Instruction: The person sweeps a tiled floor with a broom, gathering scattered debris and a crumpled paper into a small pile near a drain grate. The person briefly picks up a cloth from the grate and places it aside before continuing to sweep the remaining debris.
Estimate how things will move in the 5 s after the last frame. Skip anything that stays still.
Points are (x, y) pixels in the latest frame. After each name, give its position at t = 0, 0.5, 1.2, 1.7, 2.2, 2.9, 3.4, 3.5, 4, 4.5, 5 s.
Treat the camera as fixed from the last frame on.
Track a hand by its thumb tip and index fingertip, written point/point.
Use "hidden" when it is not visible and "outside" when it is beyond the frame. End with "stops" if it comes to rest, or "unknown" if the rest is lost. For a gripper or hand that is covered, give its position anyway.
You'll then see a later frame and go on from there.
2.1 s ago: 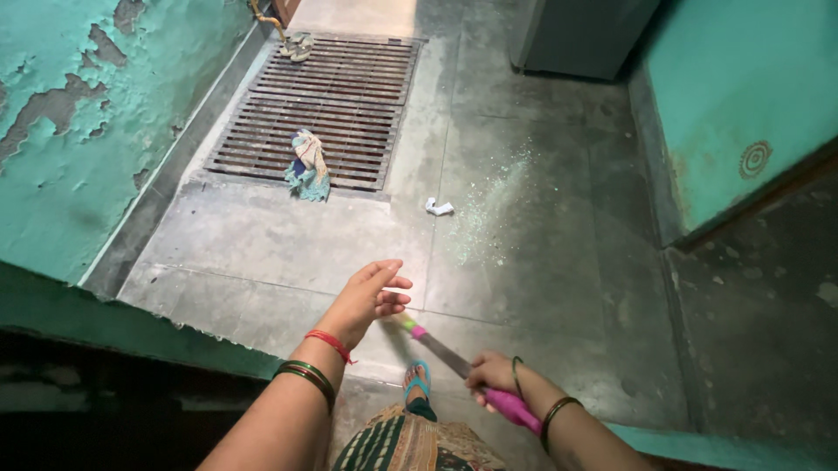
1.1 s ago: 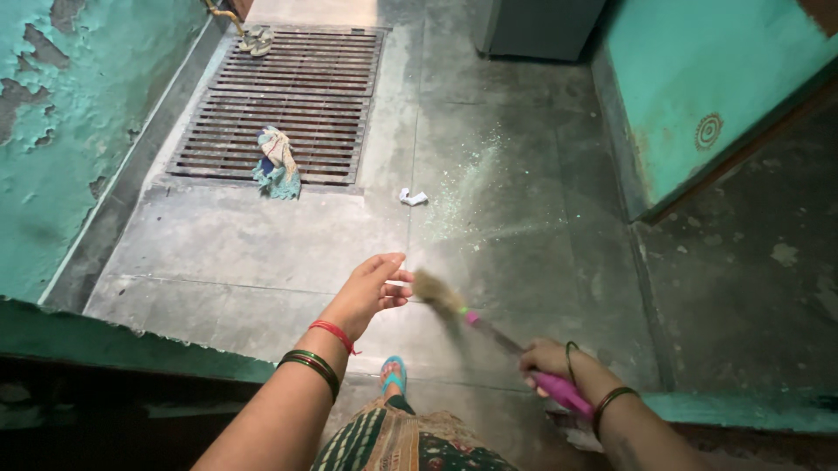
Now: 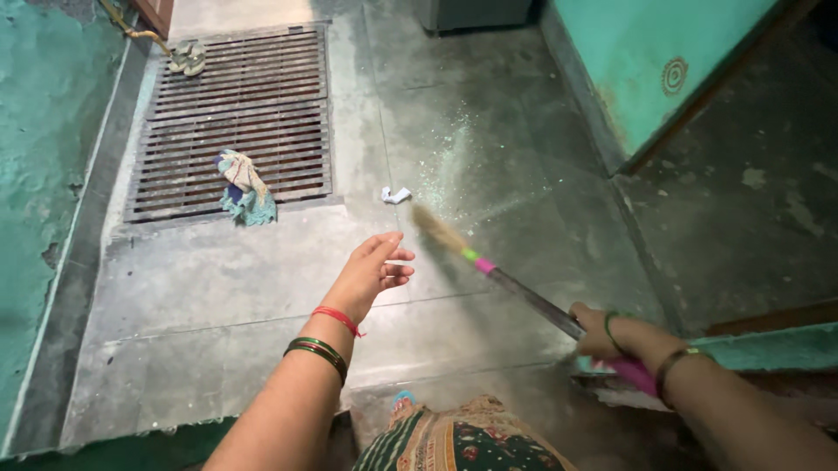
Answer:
grass broom with pink and metal handle: (519, 289) (491, 338) (462, 331) (486, 276) (508, 295) (445, 290) (413, 249) (398, 261) (427, 216) (321, 226) (404, 178)
left hand: (394, 238)/(401, 238) (375, 233)/(382, 237) (373, 222)/(380, 226) (352, 245)/(358, 247) (363, 252)/(368, 254) (388, 223)/(392, 227) (319, 154)/(326, 161) (324, 149)/(332, 156) (291, 143)/(300, 151) (240, 123)/(252, 131) (260, 141)/(270, 150)
right hand: (579, 346)/(573, 326) (549, 353)/(552, 338) (526, 333)/(517, 317) (538, 306)/(541, 289) (559, 310)/(555, 300) (496, 299)/(495, 286) (462, 272)/(465, 259) (449, 276)/(451, 261) (467, 244)/(474, 234) (365, 226)/(358, 225) (439, 189)/(436, 190)

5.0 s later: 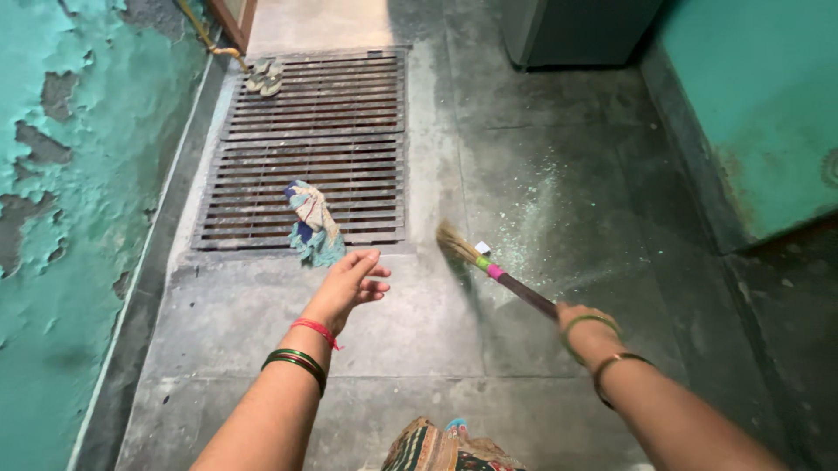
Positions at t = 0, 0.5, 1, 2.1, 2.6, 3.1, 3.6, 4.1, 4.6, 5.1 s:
grass broom with pink and metal handle: (521, 290) (518, 345) (513, 314) (322, 253) (250, 196) (270, 184) (250, 193) (253, 192) (202, 137) (246, 102)
round multicolored knitted cloth mat: (313, 224) (313, 224) (313, 224) (313, 224) (313, 224) (313, 224) (329, 189) (308, 194) (288, 116) (298, 71)
left hand: (373, 255)/(379, 257) (409, 258)/(414, 262) (403, 258)/(409, 260) (365, 246)/(353, 228) (265, 215)/(258, 216) (275, 201)/(271, 206) (258, 206)/(254, 208) (260, 205)/(257, 210) (226, 130)/(230, 131) (250, 118)/(263, 77)
right hand: (569, 317)/(560, 310) (584, 371)/(577, 354) (570, 349)/(570, 336) (384, 203)/(374, 194) (339, 137)/(344, 122) (345, 230)/(344, 217) (335, 210)/(344, 201) (303, 138)/(309, 135) (269, 50)/(268, 57) (324, 6)/(324, 4)

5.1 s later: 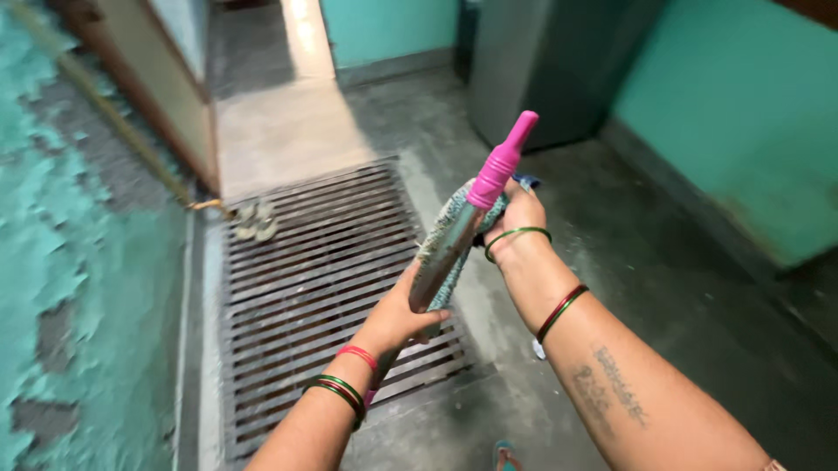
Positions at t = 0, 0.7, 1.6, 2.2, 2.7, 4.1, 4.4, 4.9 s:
grass broom with pink and metal handle: (422, 294) (602, 349) outside outside outside outside outside outside
round multicolored knitted cloth mat: (458, 242) (645, 448) outside outside outside outside outside outside
left hand: (446, 315)/(424, 260) (601, 390)/(643, 329) outside outside outside outside outside outside
right hand: (501, 177)/(501, 175) (676, 339)/(659, 328) outside outside outside outside outside outside

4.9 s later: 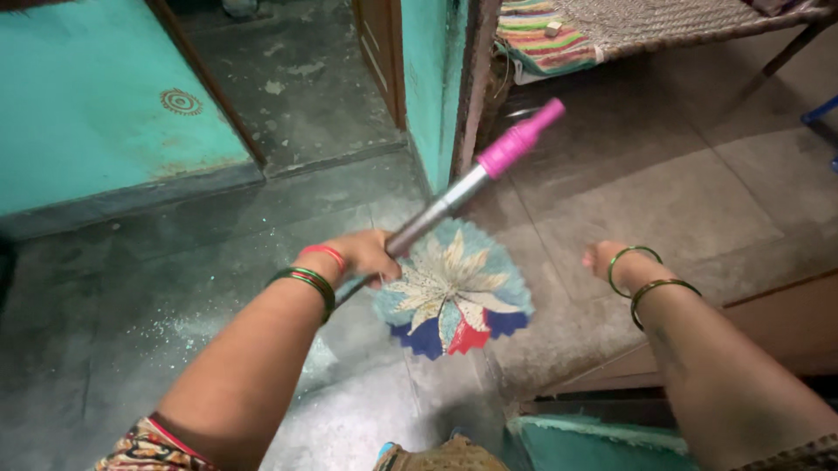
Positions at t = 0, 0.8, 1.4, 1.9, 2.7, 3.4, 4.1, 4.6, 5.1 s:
grass broom with pink and metal handle: (382, 255) (380, 238) (357, 191) (323, 162) (321, 174) (380, 218) (366, 298) (389, 340) (385, 339)
left hand: (397, 277)/(407, 259) (404, 258)/(402, 241) (378, 205)/(376, 197) (345, 179)/(346, 171) (344, 185)/(346, 179) (404, 232)/(399, 225) (401, 301)/(395, 265) (249, 391)/(235, 376) (236, 426)/(229, 409)
right hand: (586, 262)/(585, 257) (530, 229)/(530, 229) (505, 192)/(505, 190) (509, 167)/(510, 166) (494, 174)/(495, 172) (483, 213)/(489, 218) (452, 282)/(442, 268) (449, 313)/(438, 298) (433, 329)/(425, 318)

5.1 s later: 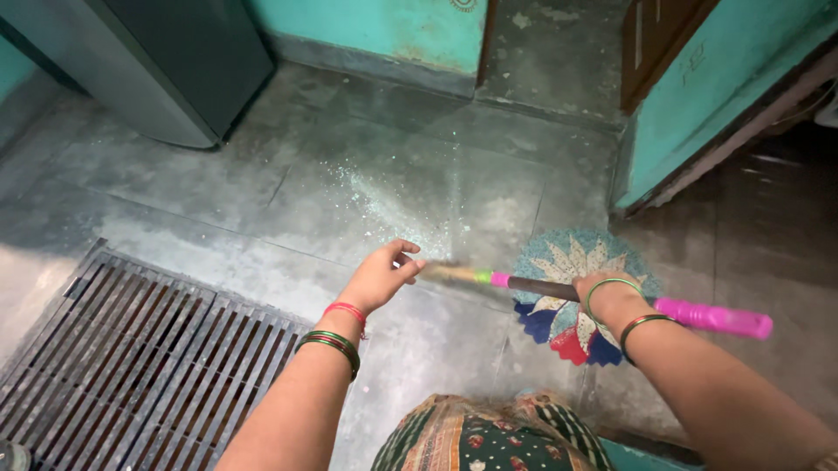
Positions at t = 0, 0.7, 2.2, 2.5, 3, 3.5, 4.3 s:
grass broom with pink and metal handle: (534, 285) (558, 255) (568, 220) (578, 230) (534, 204) (461, 259) (441, 262)
left hand: (420, 263)/(414, 251) (453, 253)/(443, 243) (490, 235)/(473, 227) (491, 235)/(474, 228) (456, 230)/(449, 223) (391, 243)/(390, 237) (368, 247)/(370, 241)
right hand: (586, 305)/(581, 292) (605, 261)/(599, 253) (614, 221)/(604, 216) (624, 219)/(615, 213) (536, 221)/(542, 234) (463, 270)/(467, 275) (447, 282)/(455, 287)

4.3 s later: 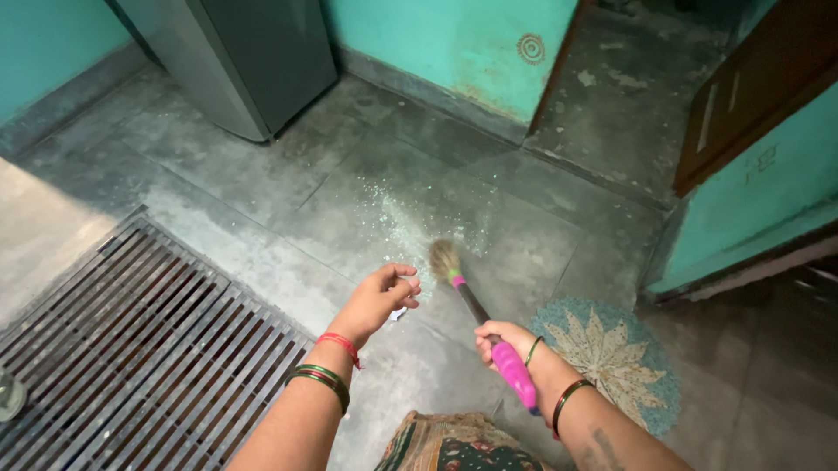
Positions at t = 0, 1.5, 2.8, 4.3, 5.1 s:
grass broom with pink and metal handle: (475, 307) (485, 277) (573, 258) (611, 242) (634, 208)
left hand: (413, 282)/(414, 275) (394, 236)/(404, 242) (472, 209)/(482, 209) (533, 190)/(530, 198) (535, 142)/(535, 148)
right hand: (478, 330)/(484, 336) (492, 303)/(494, 309) (555, 255)/(557, 258) (591, 241)/(592, 244) (618, 211)/(621, 215)

